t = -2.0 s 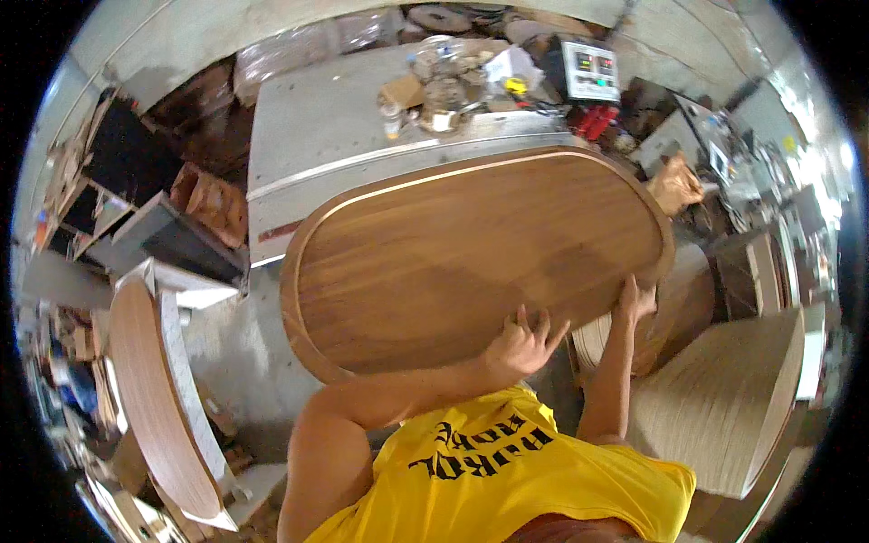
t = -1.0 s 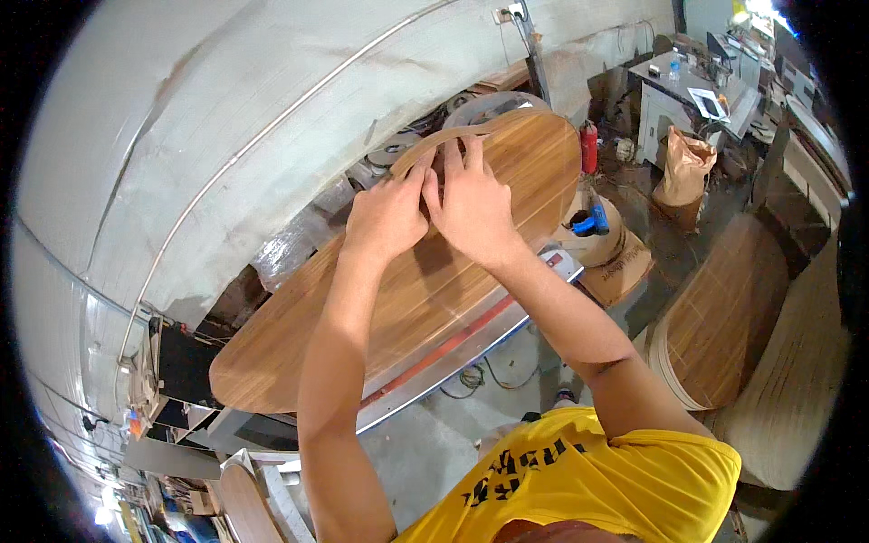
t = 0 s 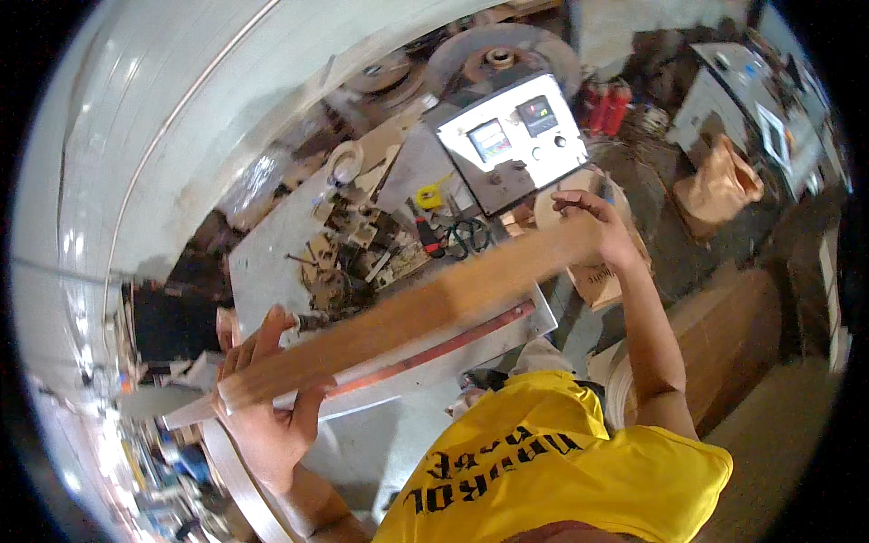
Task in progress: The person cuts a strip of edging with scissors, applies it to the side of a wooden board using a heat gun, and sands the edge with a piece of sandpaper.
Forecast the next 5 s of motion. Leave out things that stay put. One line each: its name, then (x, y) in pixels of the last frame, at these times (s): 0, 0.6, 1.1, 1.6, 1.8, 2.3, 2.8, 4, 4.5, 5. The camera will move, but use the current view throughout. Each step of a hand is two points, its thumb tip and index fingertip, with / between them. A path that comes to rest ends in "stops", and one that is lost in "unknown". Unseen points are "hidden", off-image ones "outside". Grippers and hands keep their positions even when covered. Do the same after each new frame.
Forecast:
oval wooden board: (414, 312) (421, 370) (413, 377) (334, 353) (323, 354) (316, 365) (327, 368) (344, 380) (339, 388) (342, 390)
blue-handled scissors: (462, 233) (462, 233) (456, 225) (461, 63) outside (458, 336) (621, 422) (391, 507) (389, 507) (379, 532)
wood-grain edging strip piece: hidden hidden (321, 442) (278, 300) (276, 260) (259, 226) (258, 269) (256, 287) (258, 302) (255, 311)
left hand: (318, 378)/(278, 316) (342, 429)/(304, 374) (343, 423)/(313, 368) (335, 333)/(302, 295) (330, 305)/(299, 257) (326, 266)/(322, 228) (334, 285)/(311, 243) (345, 315)/(315, 269) (347, 326)/(322, 278) (343, 328)/(309, 275)
right hand: (572, 209)/(557, 197) (470, 253)/(461, 240) (462, 254)/(468, 246) (593, 54)/(557, 108) (775, 146)/(695, 169) (609, 385)/(557, 391) (568, 428)/(610, 326) (468, 476)/(449, 436) (464, 465)/(447, 434) (452, 475)/(435, 452)

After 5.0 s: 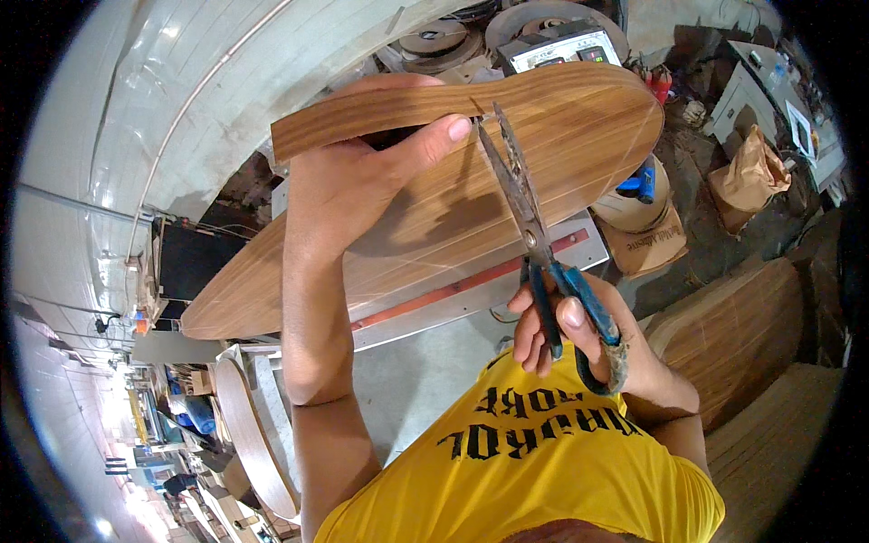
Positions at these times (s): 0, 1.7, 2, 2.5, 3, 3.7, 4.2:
oval wooden board: (434, 214) (443, 208) (446, 211) (447, 212) (414, 223) (404, 233) (387, 245)
blue-handled scissors: (540, 254) (513, 244) (509, 241) (496, 244) (619, 200) (747, 204) (782, 186)
wood-grain edging strip piece: (369, 113) (374, 170) (372, 170) (367, 177) (244, 243) (614, 183) (698, 160)
left hand: (462, 127)/(430, 93) (462, 179)/(426, 128) (461, 180)/(424, 128) (446, 171)/(420, 119) (311, 139)/(349, 146) (487, 187)/(473, 136) (523, 204)/(501, 147)
right hand: (554, 306)/(518, 310) (515, 279)/(504, 310) (510, 279)/(500, 315) (489, 292)/(496, 311) (557, 297)/(564, 248) (632, 263)/(670, 213) (721, 207)/(741, 178)

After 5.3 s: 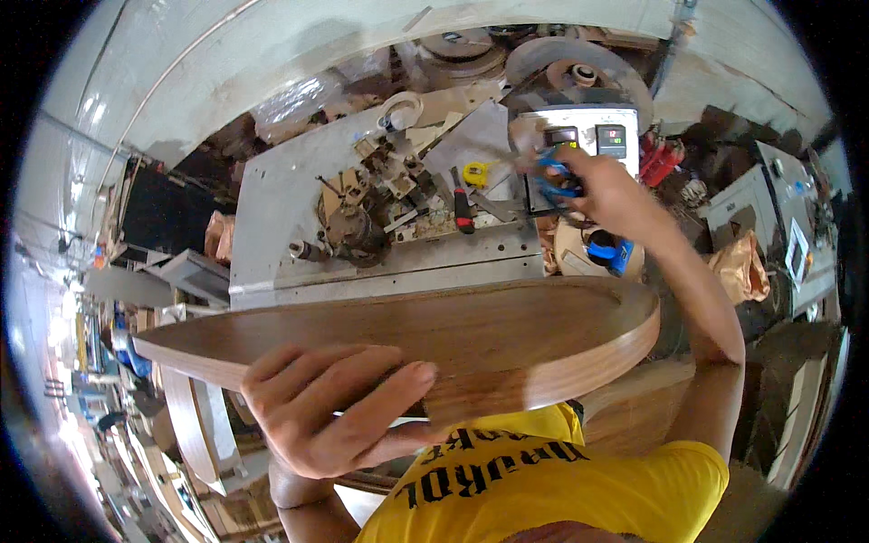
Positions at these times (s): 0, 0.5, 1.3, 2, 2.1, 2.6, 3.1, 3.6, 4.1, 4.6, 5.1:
oval wooden board: (421, 346) (434, 319) (424, 311) (421, 315) (412, 310) (403, 320) (340, 309) (350, 293) (417, 212) (448, 233) (381, 333)
blue-handled scissors: (550, 176) (483, 205) (481, 207) (489, 215) (485, 210) (489, 207) (481, 205) (447, 218) hidden hidden hidden
left hand: (454, 420)/(425, 371) (462, 404)/(415, 324) (463, 390)/(413, 304) (456, 377)/(406, 297) (460, 368)/(409, 288) (455, 351)/(414, 285) (462, 295)/(414, 227) (457, 298)/(400, 230) (387, 191)/(347, 125) (300, 193)/(277, 162) (217, 249)/(193, 232)
right hand: (572, 200)/(561, 166) (503, 220)/(502, 217) (490, 230)/(496, 226) (491, 216)/(492, 219) (492, 205)/(491, 209) (493, 196)/(488, 199) (489, 190)/(483, 196) (521, 148)/(505, 156) (612, 217)/(625, 198) (578, 278)/(572, 279) (576, 262)/(581, 264)

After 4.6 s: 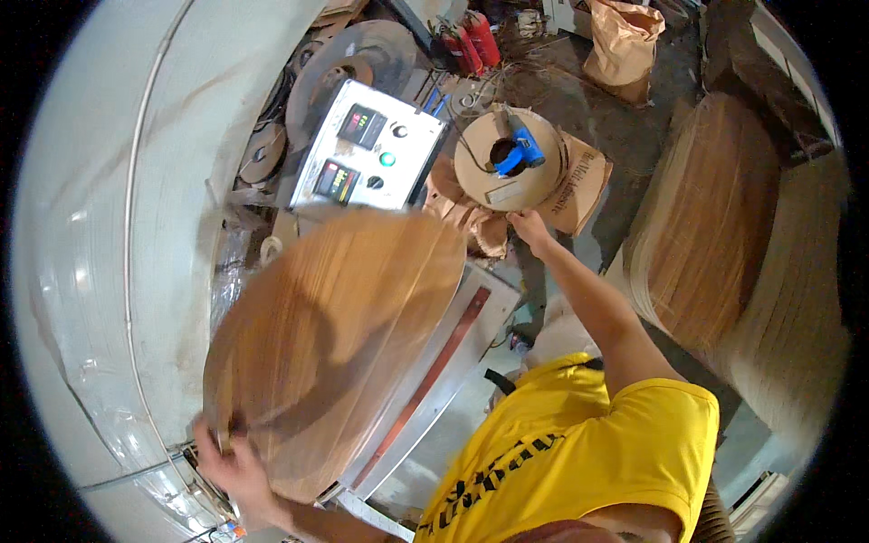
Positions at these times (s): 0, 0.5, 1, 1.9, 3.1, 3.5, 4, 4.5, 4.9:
oval wooden board: (339, 339) (389, 426) (364, 432) (304, 342) (315, 339) stops
blue heat gun: (520, 149) (526, 165) (556, 125) (634, 86) (538, 160) (544, 111) (513, 97) (529, 117) (529, 204)
left hand: (236, 421)/(216, 415) (223, 487)/(213, 486) (214, 483)/(210, 488) (236, 313)/(194, 307) (226, 294)/(192, 283) (223, 294)/(190, 288) (224, 302)/(195, 301) (228, 308)/(195, 307) (227, 312)/(194, 312)
right hand: (509, 212)/(508, 216) (515, 184)/(521, 180) (537, 133)/(538, 138) (623, 118)/(637, 87) (544, 176)/(531, 155) (534, 124)/(515, 98) (463, 132)/(457, 111) (510, 127)/(477, 98) (528, 204)/(514, 185)

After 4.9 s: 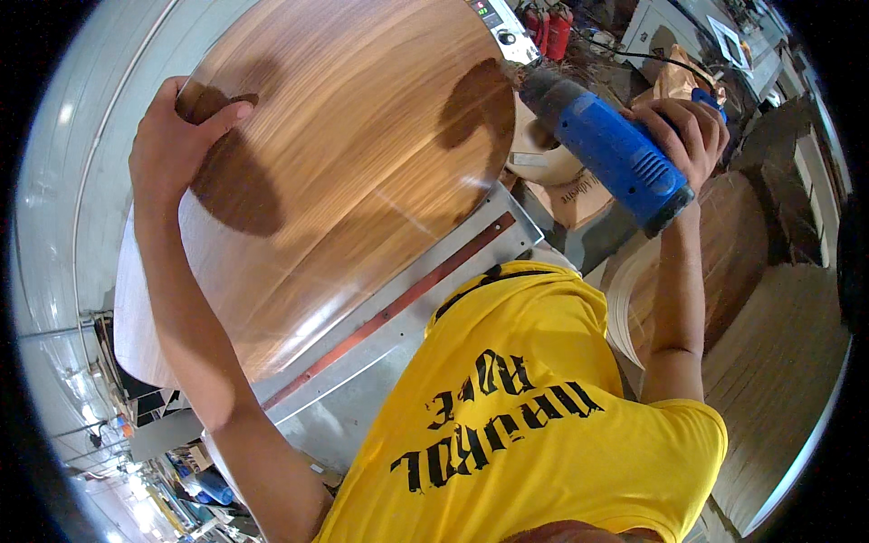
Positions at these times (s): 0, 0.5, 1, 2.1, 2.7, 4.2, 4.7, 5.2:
blue heat gun: (608, 147) (602, 139) (652, 15) (629, 128) (625, 133) (608, 145) (636, 129) outside
left hand: (244, 105)/(197, 97) (248, 107)/(196, 94) (249, 118)/(190, 95) (252, 124)/(189, 95) (255, 125)/(187, 95) (246, 127)/(188, 102) (248, 134)/(185, 105) (245, 151)/(177, 117)
right hand: (636, 130)/(639, 106) (635, 127)/(637, 103) (655, 49)/(680, 60) (668, 85)/(669, 68) (657, 84)/(666, 77) (648, 108)/(652, 105) (669, 83)/(679, 71) (658, 23)/(669, 15)

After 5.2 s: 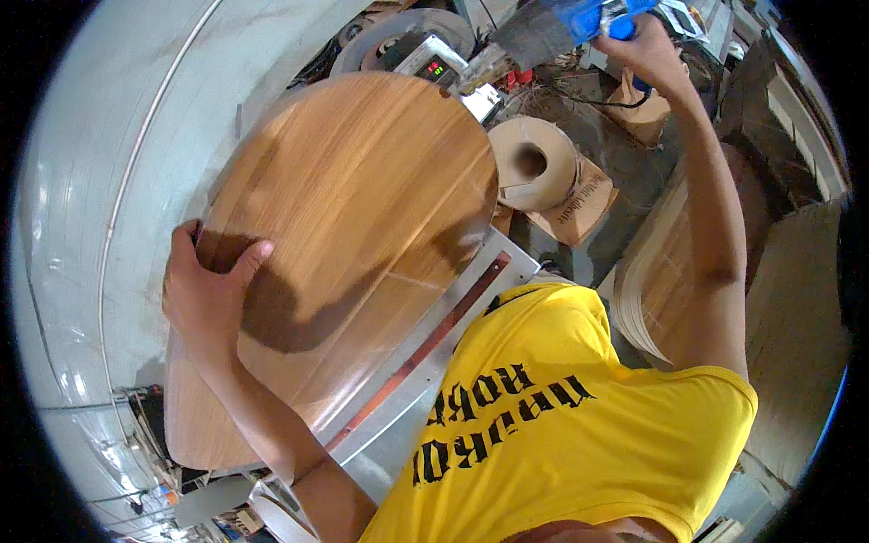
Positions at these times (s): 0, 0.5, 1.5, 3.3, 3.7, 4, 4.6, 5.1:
oval wooden board: (333, 258) (343, 254) (348, 253) (349, 252) (348, 250) (347, 252) (348, 254) (359, 259)
blue heat gun: (563, 24) (533, 36) (551, 64) (565, 72) (566, 70) (564, 66) (575, 81) (556, 160)
left hand: (262, 247)/(195, 222) (261, 250)/(198, 230) (263, 257)/(196, 237) (260, 260)/(193, 238) (265, 260)/(195, 239) (260, 262)/(191, 240) (258, 259)/(195, 245) (251, 260)/(201, 285)
right hand: (597, 40)/(606, 25) (572, 46)/(579, 37) (565, 83)/(578, 77) (583, 90)/(591, 83) (585, 85)/(591, 67) (587, 79)/(595, 66) (593, 100)/(601, 75) (571, 166)/(559, 133)

